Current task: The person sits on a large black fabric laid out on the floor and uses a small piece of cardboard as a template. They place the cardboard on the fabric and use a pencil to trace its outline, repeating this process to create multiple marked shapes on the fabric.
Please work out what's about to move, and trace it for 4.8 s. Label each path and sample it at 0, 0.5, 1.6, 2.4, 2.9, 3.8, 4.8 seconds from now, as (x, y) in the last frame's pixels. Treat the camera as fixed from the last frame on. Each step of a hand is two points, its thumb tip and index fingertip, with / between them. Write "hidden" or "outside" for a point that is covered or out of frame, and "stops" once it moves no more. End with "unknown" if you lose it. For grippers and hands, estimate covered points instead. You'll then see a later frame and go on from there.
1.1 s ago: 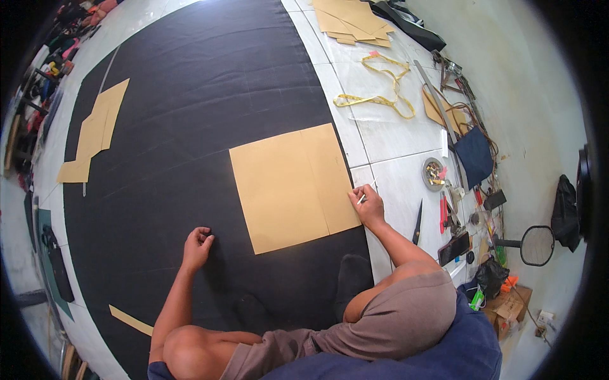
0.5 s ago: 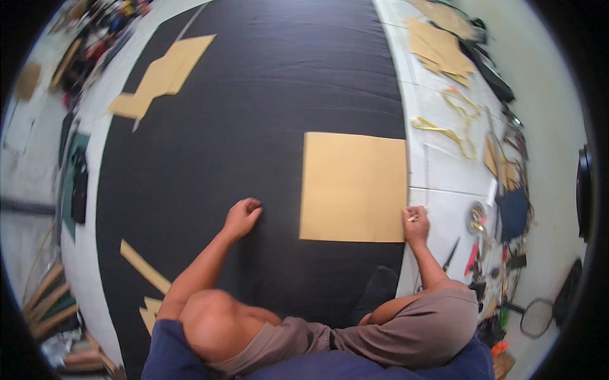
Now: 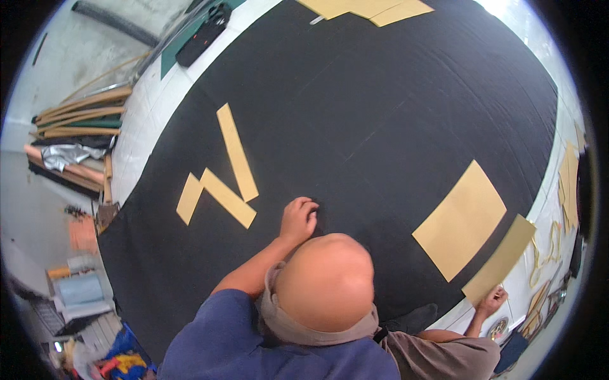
wide cardboard strip: (501, 259) (544, 207) (499, 205) (504, 214) (500, 217) (407, 271) (402, 273)
medium-width cardboard strip: (228, 199) (226, 195) (229, 196) (291, 155) (313, 156) (352, 160) (367, 165)
white pencil: (498, 295) (550, 264) (516, 261) (512, 272) (509, 271) (447, 280) (436, 282)
left hand: (316, 212)/(317, 204) (243, 211)/(231, 207) (241, 206)/(233, 200) (304, 170)/(299, 162) (314, 173)/(312, 165) (338, 170)/(338, 166) (344, 177)/(346, 172)
right hand: (499, 286)/(498, 293) (542, 253)/(541, 257) (511, 248)/(509, 252) (511, 254)/(510, 260) (506, 253)/(506, 256) (433, 283)/(441, 286) (424, 287)/(430, 288)

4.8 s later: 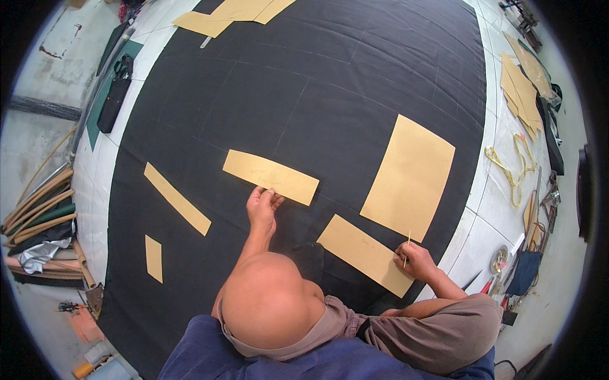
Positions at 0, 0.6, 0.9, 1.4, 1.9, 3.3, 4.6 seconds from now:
wide cardboard strip: (367, 255) (359, 257) (368, 256) (368, 256) (368, 256) (365, 257) (278, 104)
medium-width cardboard strip: (271, 177) (261, 172) (375, 128) (453, 200) (444, 199) (445, 201) (462, 207)
white pencil: (407, 249) (392, 249) (441, 215) (451, 237) (444, 232) (451, 238) (427, 228)
left hand: (270, 189)/(271, 184) (250, 180)/(247, 174) (358, 168)/(362, 158) (404, 212)/(411, 188) (362, 202)/(379, 171) (319, 243)/(341, 217) (251, 135)/(250, 134)
right hand: (397, 259)/(404, 256) (386, 260)/(391, 255) (418, 220)/(426, 217) (441, 227)/(447, 234) (436, 226)/(445, 231) (444, 228)/(449, 232) (414, 231)/(423, 229)

